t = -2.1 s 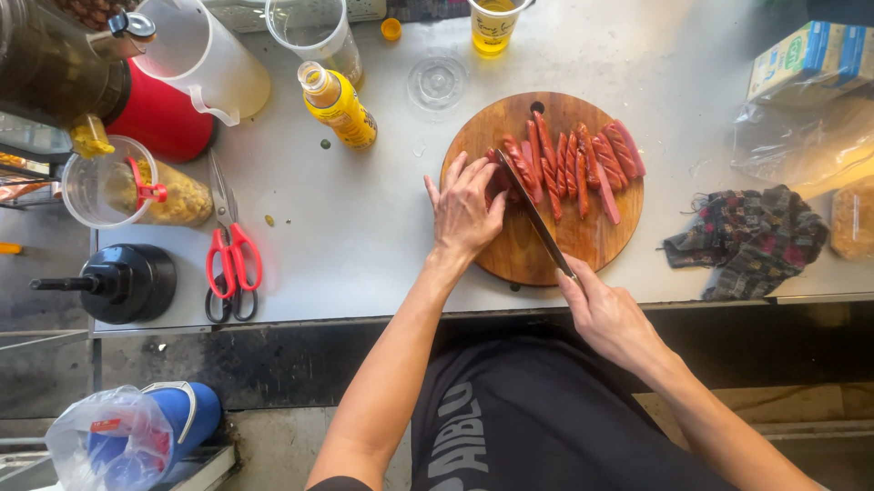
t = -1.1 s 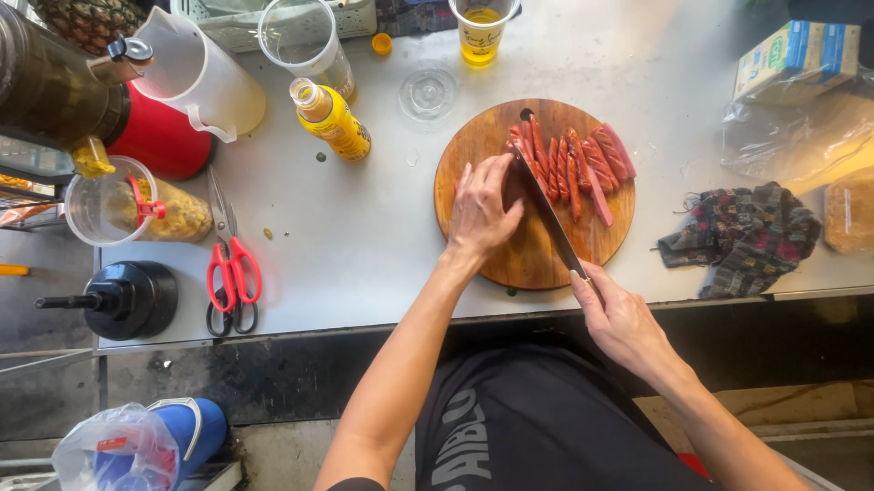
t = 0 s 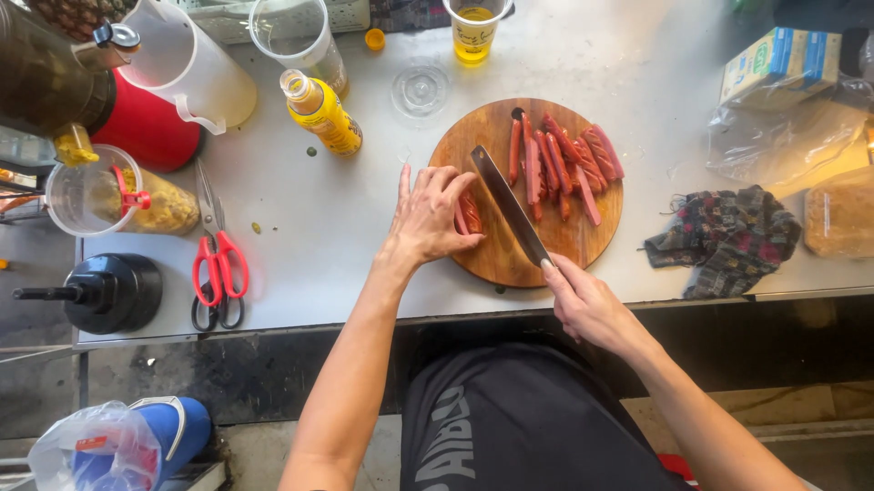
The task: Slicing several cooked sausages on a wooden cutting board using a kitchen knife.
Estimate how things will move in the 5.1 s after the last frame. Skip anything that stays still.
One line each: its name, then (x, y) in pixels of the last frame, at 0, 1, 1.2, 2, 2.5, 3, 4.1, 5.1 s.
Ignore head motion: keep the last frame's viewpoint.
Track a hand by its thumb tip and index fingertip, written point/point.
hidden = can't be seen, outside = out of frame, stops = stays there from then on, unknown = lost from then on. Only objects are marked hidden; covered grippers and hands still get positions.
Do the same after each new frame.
kitchen knife with wooden handle: (522, 226) (506, 202) (508, 200) (507, 207) (509, 213) (521, 220) (503, 211) (487, 182)
scored red sausage piece: (466, 211) (488, 185) (490, 184) (487, 183) (487, 187) (480, 175) (475, 185) (473, 174)
left hand: (478, 241)/(472, 177) (490, 211)/(486, 172) (490, 211)/(486, 173) (491, 211)/(484, 175) (493, 212)/(486, 177) (489, 208)/(481, 168) stops
right hand: (552, 268)/(537, 262) (524, 247)/(517, 231) (524, 246)/(518, 231) (524, 250)/(514, 232) (528, 256)/(519, 241) (543, 266)/(533, 251) (521, 255)/(515, 237) (510, 230)/(502, 222)

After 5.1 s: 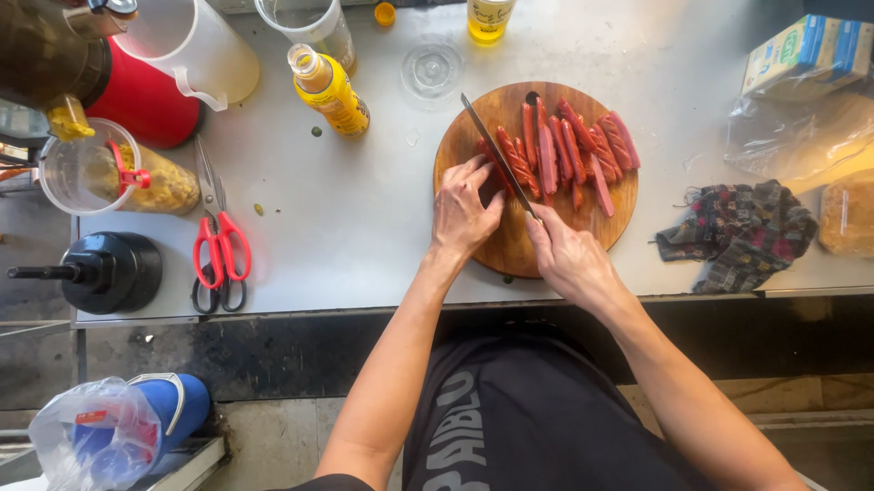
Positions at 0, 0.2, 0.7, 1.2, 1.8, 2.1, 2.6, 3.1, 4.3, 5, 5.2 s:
kitchen knife with wooden handle: (509, 175) (521, 198) (531, 211) (557, 223) (676, 204) (678, 197) (641, 211) (640, 206) (632, 213) stops
bunch of red sausage strips: (569, 150) (569, 150) (569, 150) (569, 150) (577, 165) (588, 162) (561, 183) (561, 178) (550, 171) (550, 178) (561, 175)
scored red sausage piece: (493, 165) (493, 168) (494, 169) (502, 172) (526, 190) hidden hidden hidden hidden hidden hidden
left hand: (504, 195)/(497, 165) (505, 196)/(498, 166) (502, 199)/(494, 168) (507, 196)/(499, 164) (540, 164)/(530, 129) (580, 128)/(577, 95) (579, 130)/(583, 102) (515, 153)/(509, 120) (568, 230)/(570, 210) (523, 150)/(506, 122) (558, 164)/(538, 131)
right hand: (532, 226)/(522, 216) (544, 245)/(533, 233) (553, 258)/(539, 242) (587, 273)/(570, 260) (672, 252)/(668, 228) (674, 247)/(673, 226) (657, 262)/(647, 239) (652, 262)/(645, 239) (644, 266)/(636, 250) stops

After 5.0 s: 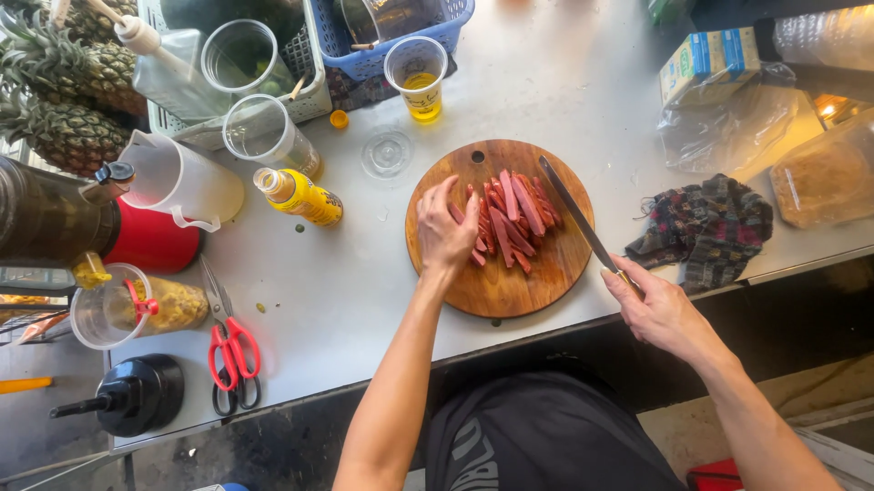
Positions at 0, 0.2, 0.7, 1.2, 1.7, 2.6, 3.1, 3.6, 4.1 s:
kitchen knife with wooden handle: (586, 229) (589, 231) (590, 228) (586, 229) (584, 223) (596, 223) stops
left hand: (475, 197)/(456, 176) (507, 203)/(484, 178) (512, 259)/(509, 252) (498, 219)/(484, 219) (512, 263)/(498, 269) (471, 232)/(462, 238) (483, 251)/(457, 230) (483, 216)/(466, 202) (513, 165)/(523, 158)
right hand: (611, 279)/(604, 265) (613, 279)/(602, 264) (610, 276)/(600, 257) (609, 274)/(597, 259) (608, 273)/(597, 256) (618, 271)/(608, 255) (623, 274)/(622, 249) stops

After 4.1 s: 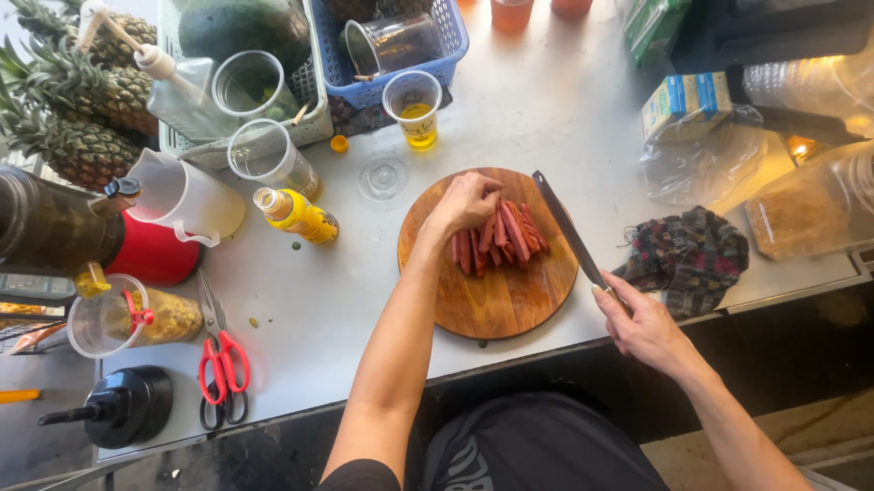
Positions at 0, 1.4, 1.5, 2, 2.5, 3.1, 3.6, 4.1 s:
kitchen knife with wooden handle: (578, 245) (596, 277) (607, 320) (576, 379) (584, 347) (548, 315) (533, 310) (533, 297)
bunch of red sausage strips: (497, 235) (500, 251) (500, 251) (500, 246) (503, 244) (503, 242) (509, 244) (521, 228)
left hand: (497, 194)/(506, 188) (448, 204)/(439, 189) (472, 207)/(467, 192) (534, 264)/(489, 193) (528, 273)/(494, 193) (529, 271)/(500, 193) (528, 272)/(522, 201) (530, 264)/(541, 181)
right hand: (604, 297)/(596, 276) (585, 320)/(590, 344) (606, 364)/(609, 395) (615, 430)/(594, 443) (626, 382)/(597, 379) (579, 349)/(568, 319) (553, 330)/(540, 310) (551, 327)/(543, 301)

